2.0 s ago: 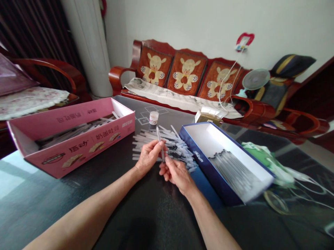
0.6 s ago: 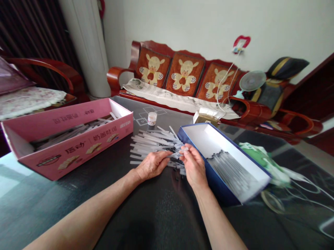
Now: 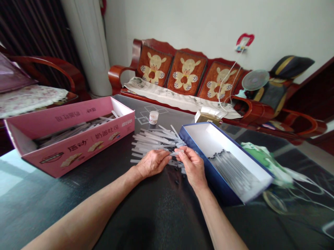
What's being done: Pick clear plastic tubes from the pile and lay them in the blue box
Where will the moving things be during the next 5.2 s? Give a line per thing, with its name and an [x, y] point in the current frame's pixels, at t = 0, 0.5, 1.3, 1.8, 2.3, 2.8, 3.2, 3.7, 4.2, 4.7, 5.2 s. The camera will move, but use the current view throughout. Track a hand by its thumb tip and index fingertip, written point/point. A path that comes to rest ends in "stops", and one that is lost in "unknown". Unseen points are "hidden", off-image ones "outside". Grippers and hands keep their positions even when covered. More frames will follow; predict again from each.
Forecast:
clear plastic pen tube: [171, 155] [171, 154] [227, 154] [216, 169] hidden hidden hidden hidden hidden hidden hidden
left hand: [170, 158]/[171, 158] [169, 157]/[167, 156] [166, 155]/[174, 145] [163, 154]/[172, 146] [151, 139]/[154, 134] [151, 140]/[154, 135] [165, 146]/[165, 148] [163, 147]/[164, 136] [153, 137]/[153, 129] [157, 141]/[158, 134] [162, 147]/[165, 142]
right hand: [180, 152]/[179, 148] [178, 151]/[178, 149] [235, 169]/[230, 169] [222, 185]/[221, 187] [195, 160]/[192, 162] [166, 159]/[164, 158] [170, 157]/[169, 156] [190, 163]/[189, 164] [167, 168]/[164, 167] [166, 168]/[164, 168] [183, 158]/[180, 156]

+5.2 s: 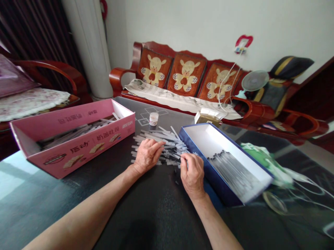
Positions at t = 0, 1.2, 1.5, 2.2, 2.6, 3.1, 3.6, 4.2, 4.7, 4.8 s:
left hand: [162, 148]/[164, 143] [167, 155]/[172, 150] [172, 160]/[172, 156] [168, 157]/[177, 151] [166, 156]/[175, 151] [169, 158]/[173, 152] [170, 160]/[174, 155] [170, 161]/[171, 161] [167, 156]/[171, 150] [167, 157]/[171, 150]
right hand: [183, 159]/[180, 157] [186, 158]/[183, 156] [180, 160]/[176, 156] [183, 156]/[181, 155] [185, 172]/[184, 173] [186, 155]/[186, 153] [182, 156]/[182, 153] [178, 157]/[179, 155] [185, 165]/[181, 162] [183, 169]/[178, 166]

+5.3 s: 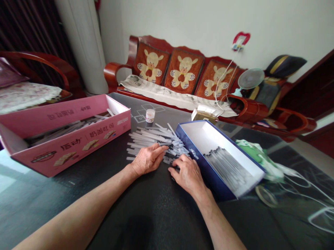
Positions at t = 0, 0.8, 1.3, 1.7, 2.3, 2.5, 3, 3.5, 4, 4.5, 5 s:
clear plastic pen tube: hidden [170, 155] [169, 156] [170, 157] [170, 156] [171, 158] [171, 158] [160, 152] [166, 141] [155, 136] hidden
left hand: [163, 154]/[167, 148] [166, 159]/[171, 153] [166, 160]/[168, 157] [168, 160]/[168, 160] [168, 158]/[168, 158] [169, 160]/[170, 160] [169, 159]/[172, 158] [168, 158]/[173, 155] [160, 142]/[160, 137] [159, 140]/[161, 133] [162, 150]/[163, 147]
right hand: [171, 166]/[173, 166] [174, 157]/[172, 153] [173, 159]/[171, 156] [174, 158]/[172, 158] [176, 158]/[172, 159] [176, 159]/[173, 165] [176, 155]/[176, 170] [175, 154]/[174, 169] [178, 152]/[171, 160] [181, 153]/[177, 156] [184, 168]/[182, 170]

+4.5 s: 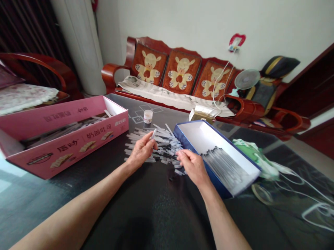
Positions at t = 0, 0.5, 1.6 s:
clear plastic pen tube: [152, 137] hidden [168, 154]
left hand: [157, 140]/[158, 133] [160, 151]/[161, 147] [165, 158]/[168, 152]
right hand: [179, 152]/[174, 156] [182, 168]/[179, 169] [177, 153]/[180, 151]

